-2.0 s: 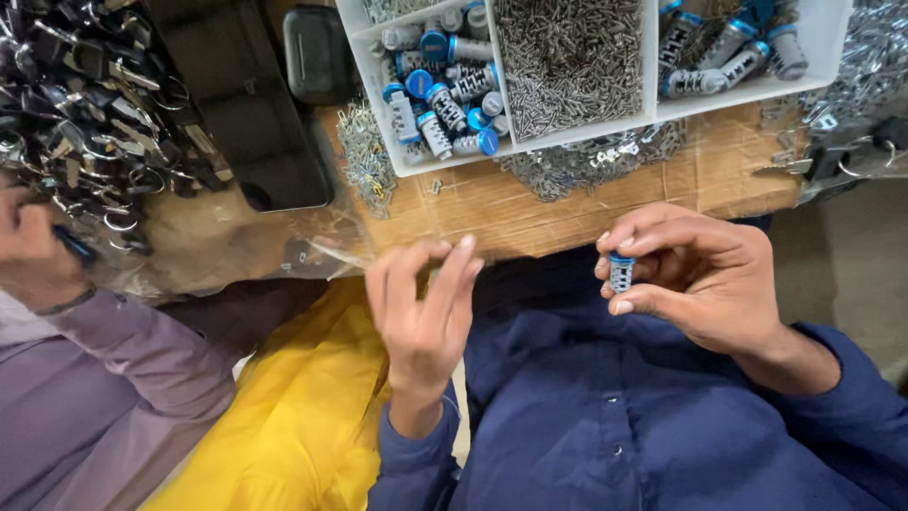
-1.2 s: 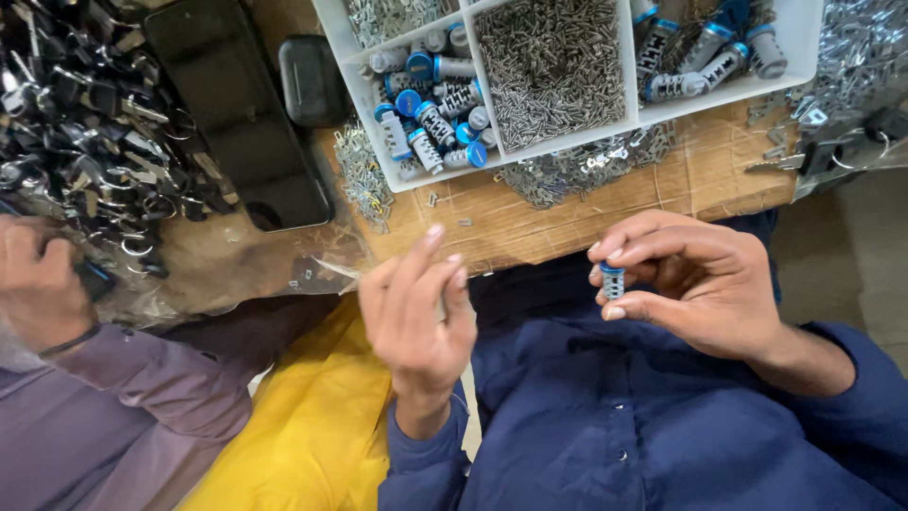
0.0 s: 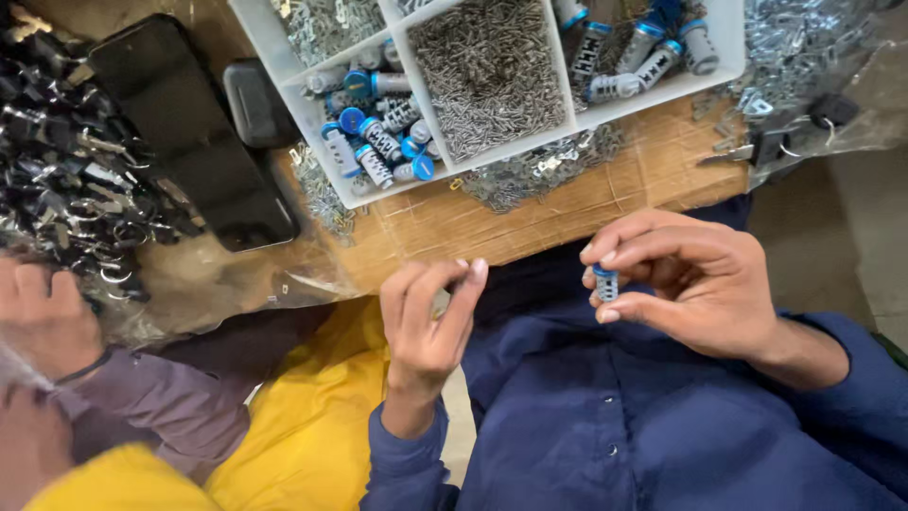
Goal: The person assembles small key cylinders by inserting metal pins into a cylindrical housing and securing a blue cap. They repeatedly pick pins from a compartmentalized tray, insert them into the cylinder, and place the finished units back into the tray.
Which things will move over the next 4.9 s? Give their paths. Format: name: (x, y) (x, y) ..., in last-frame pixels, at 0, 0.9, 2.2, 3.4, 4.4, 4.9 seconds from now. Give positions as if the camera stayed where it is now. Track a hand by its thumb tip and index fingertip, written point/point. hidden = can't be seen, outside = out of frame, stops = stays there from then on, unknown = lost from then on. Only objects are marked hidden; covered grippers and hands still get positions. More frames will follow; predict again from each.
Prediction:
grey lock cylinder with blue cap: (606, 282) (631, 333) (657, 278) (597, 347) (590, 304) (571, 321)
left hand: (471, 278)/(487, 264) (640, 339)/(638, 293) (639, 282)/(664, 266) (586, 345)/(583, 330) (491, 310)/(496, 309) (551, 334)/(573, 323)
right hand: (611, 302)/(608, 260) (645, 350)/(635, 320) (659, 300)/(664, 253) (608, 361)/(597, 335) (595, 323)/(587, 283) (581, 334)/(576, 306)

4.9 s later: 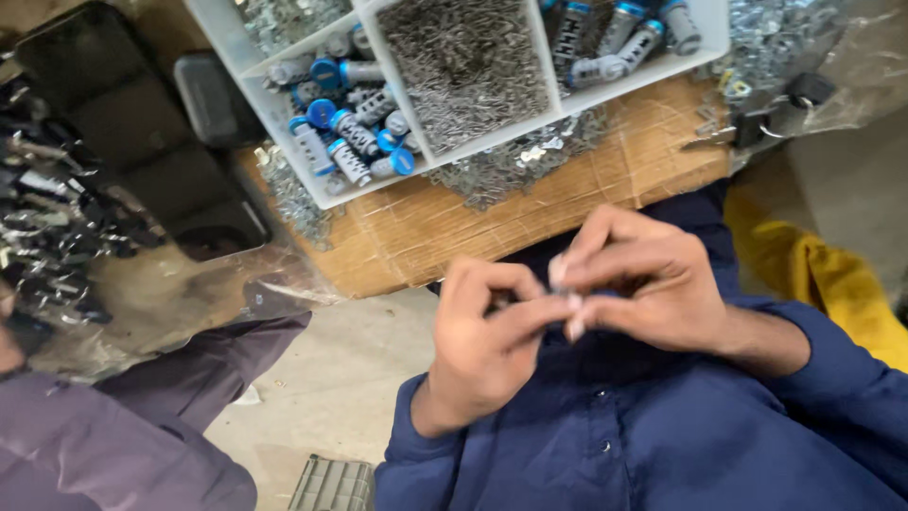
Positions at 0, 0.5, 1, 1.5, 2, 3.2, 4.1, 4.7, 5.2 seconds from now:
grey lock cylinder with blue cap: (563, 299) (595, 288) (603, 274) (582, 288) (573, 304) (628, 285) outside (581, 304) hidden
grey lock cylinder with blue cap: (620, 28) (620, 28) (620, 28) (620, 28) (620, 28) (620, 28) (620, 28) (620, 28) (649, 46)
black-headed keys on a ring: (776, 114) (776, 114) (776, 114) (776, 114) (776, 114) (776, 114) (834, 135) (541, 304) hidden
left hand: (544, 315)/(567, 299) (494, 265)/(506, 263) (459, 309)/(460, 307) (562, 328)/(558, 321) (566, 302)/(549, 290) (639, 289)/(628, 284) (794, 166)/(823, 147) (556, 318)/(546, 319) (481, 175)/(470, 139)
right hand: (574, 313)/(568, 283) (601, 306)/(592, 265) (600, 295)/(599, 250) (597, 301)/(581, 263) (585, 321)/(572, 277) (627, 323)/(637, 265) outside (591, 304)/(576, 296) (660, 81)/(675, 35)

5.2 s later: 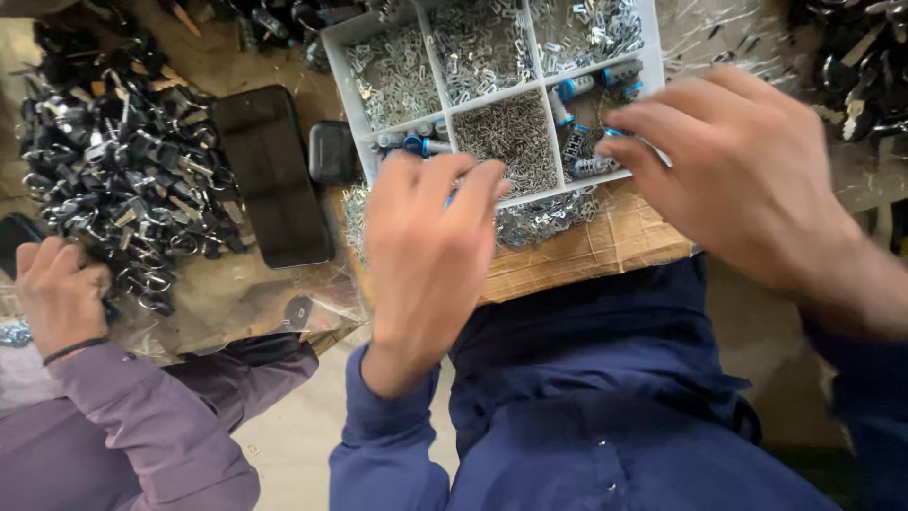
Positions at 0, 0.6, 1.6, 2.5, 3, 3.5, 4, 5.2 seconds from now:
grey lock cylinder with blue cap: (613, 139) (548, 95) (530, 109) (520, 138) (532, 109) (531, 139) (524, 145) (536, 98)
left hand: (503, 189)/(499, 164) (511, 146)/(505, 135) (508, 141)/(502, 121) (502, 147)/(485, 132) (514, 147)/(497, 121) (505, 139)/(484, 130) (508, 141)/(479, 151) (514, 135)/(507, 117)
right hand: (616, 153)/(624, 129) (557, 73)/(551, 54) (527, 124)/(531, 77) (529, 147)/(530, 110) (534, 116)/(544, 79) (530, 149)/(541, 110) (527, 151)/(537, 118) (540, 112)/(550, 64)

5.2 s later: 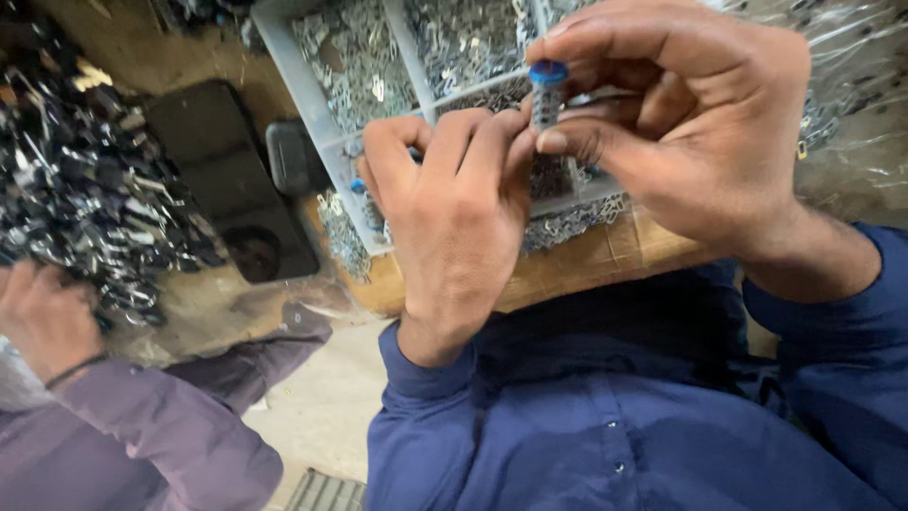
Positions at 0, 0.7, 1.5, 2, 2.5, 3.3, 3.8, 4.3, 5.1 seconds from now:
grey lock cylinder with blue cap: (546, 97) (534, 145) (534, 157) (539, 155) (558, 101) (539, 203) (849, 280) (729, 311) (855, 198)
left hand: (520, 141)/(509, 124) (521, 152)/(502, 147) (528, 154)/(504, 154) (518, 163)/(487, 158) (521, 139)/(508, 125) (524, 189)/(481, 170) (785, 232)/(827, 182) (863, 141)/outside (700, 239)/(718, 217)
right hand: (552, 118)/(565, 55) (539, 151)/(547, 109) (531, 175)/(543, 133) (533, 159)/(551, 125) (562, 124)/(574, 74) (556, 205)/(568, 177) (811, 309)/(860, 266) (729, 334)/(746, 296) (819, 217)/(889, 179)

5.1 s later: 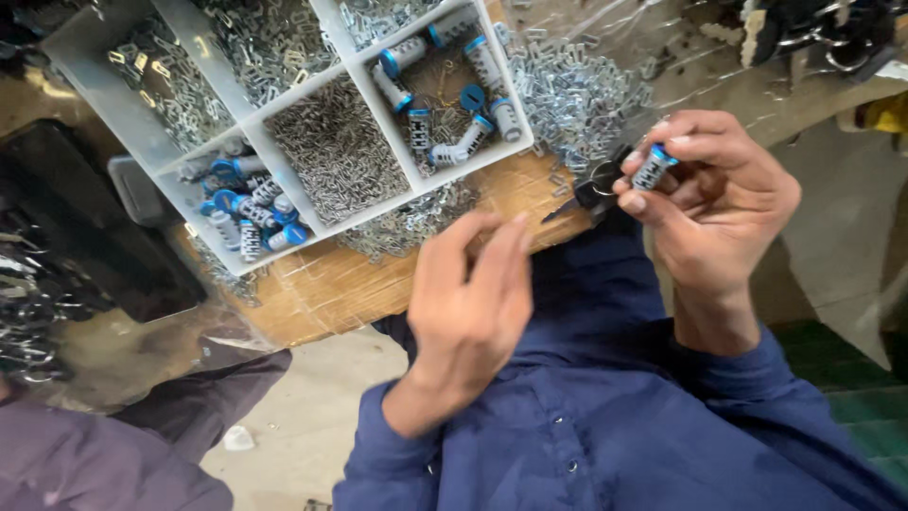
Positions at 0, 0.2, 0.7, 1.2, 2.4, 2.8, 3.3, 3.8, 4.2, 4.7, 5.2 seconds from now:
grey lock cylinder with blue cap: (653, 168) (666, 174) (597, 304) (550, 298) (460, 330) (461, 331) (458, 344) (487, 319) (497, 315) (564, 313) (575, 306)
left hand: (519, 230)/(520, 209) (528, 217)/(512, 168) (517, 266)/(518, 237) (501, 257)/(490, 227) (393, 353)/(388, 354) (428, 338)/(410, 338) (409, 333)/(397, 334) (445, 337)/(433, 340) (484, 317)/(469, 312) (528, 294)/(522, 263) (519, 258)/(497, 215)
right hand: (630, 189)/(672, 146) (643, 193)/(683, 149) (593, 321)/(601, 286) (551, 318)/(551, 277) (472, 348)/(457, 313) (472, 343)/(456, 311) (475, 362)/(456, 333) (499, 339)/(486, 304) (504, 339)/(495, 299) (563, 337)/(562, 298) (574, 323)/(579, 285)

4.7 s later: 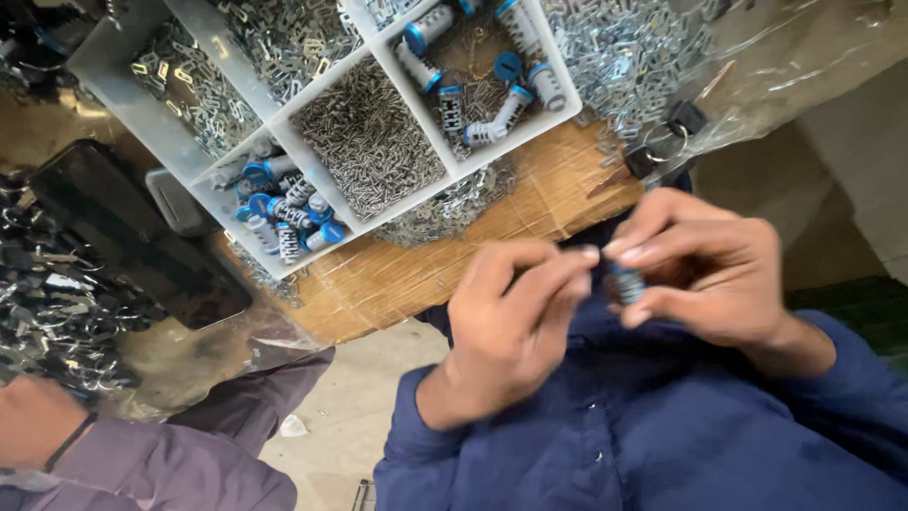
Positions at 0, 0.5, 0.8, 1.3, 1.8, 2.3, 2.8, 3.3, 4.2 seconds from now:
grey lock cylinder with blue cap: (627, 284) (638, 276) (595, 279) (548, 342) (506, 334) (524, 306) (517, 300) (515, 316) (542, 301)
left hand: (587, 266)/(580, 232) (571, 229)/(543, 183) (495, 279)/(497, 268) (527, 350)/(509, 340) (381, 321)/(345, 312) (411, 325)/(387, 321) (453, 329)/(446, 325) (495, 339)/(502, 322) (453, 308)/(454, 298)
right hand: (627, 310)/(623, 267) (638, 294)/(641, 252) (603, 299)/(593, 253) (556, 347)/(531, 314) (518, 342)/(491, 316) (532, 322)/(511, 290) (530, 315)/(508, 275) (535, 339)/(515, 309) (552, 316)/(535, 282)

